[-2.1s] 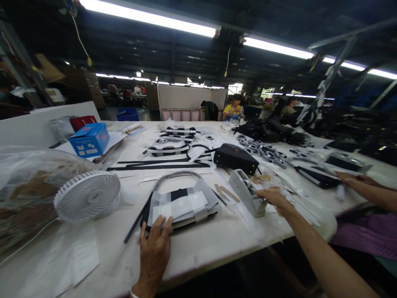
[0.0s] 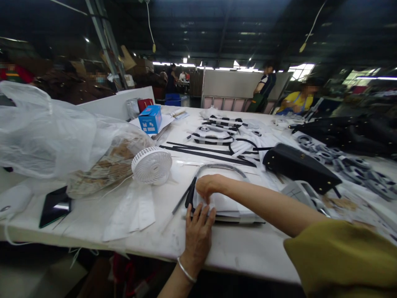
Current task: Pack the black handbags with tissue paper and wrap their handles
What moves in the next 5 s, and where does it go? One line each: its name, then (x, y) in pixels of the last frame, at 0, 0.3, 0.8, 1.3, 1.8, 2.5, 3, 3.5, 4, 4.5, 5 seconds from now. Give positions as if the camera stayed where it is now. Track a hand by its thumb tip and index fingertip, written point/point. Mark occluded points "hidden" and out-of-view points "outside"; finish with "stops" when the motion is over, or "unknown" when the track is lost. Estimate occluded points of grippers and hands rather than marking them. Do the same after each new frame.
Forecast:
brown hang tag with string: hidden hidden hidden hidden hidden hidden hidden hidden (366, 200) (248, 218) (225, 216)
left hand: (207, 221)/(216, 209) (207, 221)/(216, 209) (206, 221)/(216, 209) (208, 221)/(215, 208) (210, 195)/(211, 192) (206, 195)/(208, 190) (206, 194)/(205, 188) (205, 194)/(204, 187) (207, 191)/(204, 183) (245, 211)/(245, 210) (226, 207)/(222, 197)
right hand: (201, 207)/(207, 199) (206, 200)/(207, 192) (206, 188)/(206, 178) (208, 181)/(207, 169) (236, 205)/(235, 191) (267, 193)/(259, 186) (384, 214)/(374, 214) (346, 215)/(351, 222) (377, 175)/(380, 171) (257, 190)/(249, 185) (228, 230)/(224, 193)

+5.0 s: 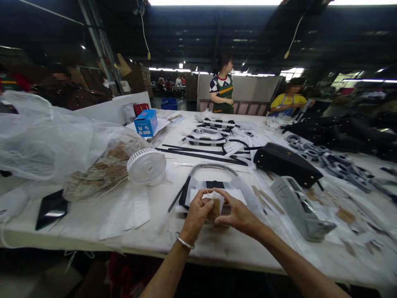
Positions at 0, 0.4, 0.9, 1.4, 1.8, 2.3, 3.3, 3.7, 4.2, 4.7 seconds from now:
black handbag wrapped in tissue: (217, 191) (217, 191) (217, 191) (217, 191) (217, 191) (217, 191) (217, 191) (217, 191) (210, 206) (211, 206)
brown hang tag with string: (215, 209) (210, 205) (201, 215) (190, 219) (184, 222) hidden hidden hidden hidden hidden
left hand: (215, 200)/(213, 193) (206, 195)/(206, 202) (202, 199)/(202, 204) (199, 203)/(203, 203) (197, 210)/(199, 212) (184, 179)/(186, 180) (185, 179)/(184, 181) (182, 173)/(181, 179) (181, 174)/(182, 176) (181, 179)/(180, 178)
right hand: (217, 223)/(214, 189) (215, 206)/(216, 210) (208, 204)/(209, 208) (199, 212)/(194, 193) (210, 191)/(207, 201) (199, 179)/(198, 177) unknown

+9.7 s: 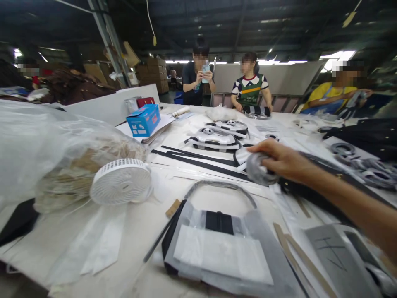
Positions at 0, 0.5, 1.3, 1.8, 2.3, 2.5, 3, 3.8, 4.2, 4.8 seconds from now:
black handbag wrapped in tissue: (220, 248) (220, 248) (215, 260) stops
coiled wrapped shoulder strap: (262, 169) (204, 194) (202, 202) (202, 200) (202, 199) (202, 199) (203, 199) (202, 197) stops
thin white paper strip: hidden hidden hidden hidden hidden (297, 240) (304, 234) (256, 190) (206, 203) (203, 202)
right hand: (263, 161)/(251, 152) (211, 190)/(208, 184) (202, 194)/(200, 190) (271, 213)/(268, 214) (285, 236)/(291, 238) (293, 236)/(296, 241) (293, 213)/(295, 222) (261, 197)/(261, 194) (208, 205)/(204, 206) (209, 202)/(204, 203)

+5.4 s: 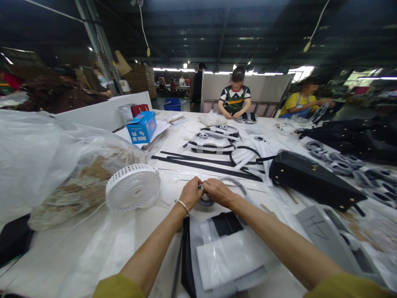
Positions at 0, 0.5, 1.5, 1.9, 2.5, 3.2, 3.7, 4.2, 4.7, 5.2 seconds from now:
thin white paper strip: (200, 187) (189, 201) (204, 188) (204, 189) (205, 191) (207, 193) (207, 190) (206, 195) (206, 194) (203, 194)
left hand: (202, 189)/(202, 185) (205, 182)/(203, 193) (204, 188)/(204, 193) (203, 188)/(204, 192) (205, 188)/(204, 192) (206, 197)/(209, 193) (204, 198)/(208, 192) (205, 198)/(206, 193) stops
right hand: (204, 190)/(203, 191) (206, 190)/(200, 186) (207, 191)/(205, 192) (207, 190)/(207, 191) (208, 197)/(204, 193) (210, 197)/(205, 185) (208, 197)/(205, 188) (207, 190)/(205, 190) (208, 189)/(205, 191) (207, 194)/(205, 195)

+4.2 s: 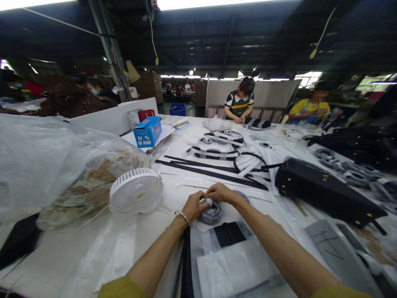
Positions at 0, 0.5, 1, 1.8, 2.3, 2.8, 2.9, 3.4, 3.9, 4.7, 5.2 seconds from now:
coiled wrapped shoulder strap: (211, 212) (211, 212) (209, 212) (211, 206) (212, 206) (210, 208) (209, 208) (209, 210) (209, 210) (208, 212) (215, 202)
piece of clear tape: hidden hidden hidden outside outside (332, 267) (299, 238) (209, 194) (207, 198) hidden hidden
left hand: (208, 205)/(208, 199) (208, 204)/(207, 200) (209, 202)/(207, 200) (212, 201)/(207, 198) (213, 201)/(207, 198) (207, 202)/(205, 199) (207, 202)/(205, 200) (207, 200)/(205, 200) (206, 200)/(207, 200) (206, 201)/(204, 198) (213, 200)/(211, 190)
right hand: (210, 196)/(208, 196) (211, 195)/(208, 197) (210, 201)/(207, 202) outside outside (347, 272)/(346, 271) (301, 240)/(301, 241) (208, 191)/(212, 187) (207, 198)/(210, 195) (207, 197)/(208, 199) (215, 196)/(217, 190)

